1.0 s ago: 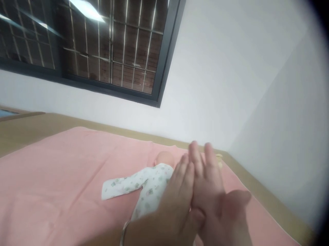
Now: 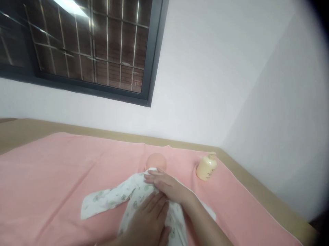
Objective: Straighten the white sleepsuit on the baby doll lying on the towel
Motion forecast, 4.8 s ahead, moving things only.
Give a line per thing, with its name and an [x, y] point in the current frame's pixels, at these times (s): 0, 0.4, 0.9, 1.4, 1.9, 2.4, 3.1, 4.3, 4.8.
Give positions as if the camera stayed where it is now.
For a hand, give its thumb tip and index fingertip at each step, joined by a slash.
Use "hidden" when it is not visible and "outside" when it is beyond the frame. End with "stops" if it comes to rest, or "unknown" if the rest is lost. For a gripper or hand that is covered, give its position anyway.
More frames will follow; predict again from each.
left hand: [169, 226]/[172, 204] [171, 238]/[175, 235] [171, 236]/[174, 235] [172, 240]/[174, 238] [171, 239]/[172, 239] [171, 239]/[174, 236] unknown
right hand: [156, 181]/[144, 182] [147, 189]/[137, 188] [147, 202]/[136, 192] [148, 204]/[139, 190] [148, 206]/[137, 192] [150, 214]/[142, 195] [147, 199]/[140, 185] [148, 201]/[139, 200] [157, 216]/[147, 197]

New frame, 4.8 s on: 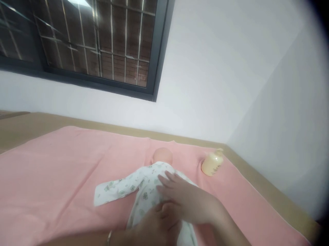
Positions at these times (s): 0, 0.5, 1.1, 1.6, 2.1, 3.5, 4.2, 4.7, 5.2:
baby doll in white patterned sleepsuit: [158, 197] [159, 196] [161, 197] [161, 199] [160, 198] [161, 200] [162, 203] stops
left hand: [179, 231]/[181, 226] [181, 228]/[184, 222] [164, 174]/[157, 168] [166, 162]/[159, 172] [163, 163]/[155, 168] [160, 172]/[155, 173] [164, 170]/[156, 173] [162, 172]/[155, 172] [163, 174]/[155, 172]
right hand: [165, 206]/[155, 188] [163, 182]/[157, 168] [171, 180]/[169, 170] [167, 164]/[168, 172] [171, 164]/[169, 174] [169, 166]/[169, 177] [169, 168]/[170, 177] stops

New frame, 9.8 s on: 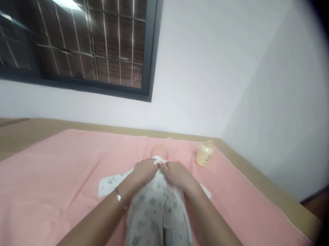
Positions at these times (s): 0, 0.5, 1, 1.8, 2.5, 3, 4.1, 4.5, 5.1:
right hand: [161, 161]/[164, 173] [164, 160]/[164, 171] [164, 158]/[166, 165] [165, 159]/[165, 163] [165, 159]/[166, 163] [165, 159]/[166, 163] [165, 159]/[168, 164] [165, 164]/[167, 171] [161, 163]/[165, 166]

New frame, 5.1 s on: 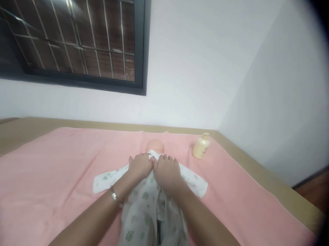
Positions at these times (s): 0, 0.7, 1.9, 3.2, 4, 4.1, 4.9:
right hand: [155, 158]/[161, 161] [159, 153]/[162, 163] [158, 152]/[161, 164] [159, 151]/[161, 164] [158, 155]/[162, 164] stops

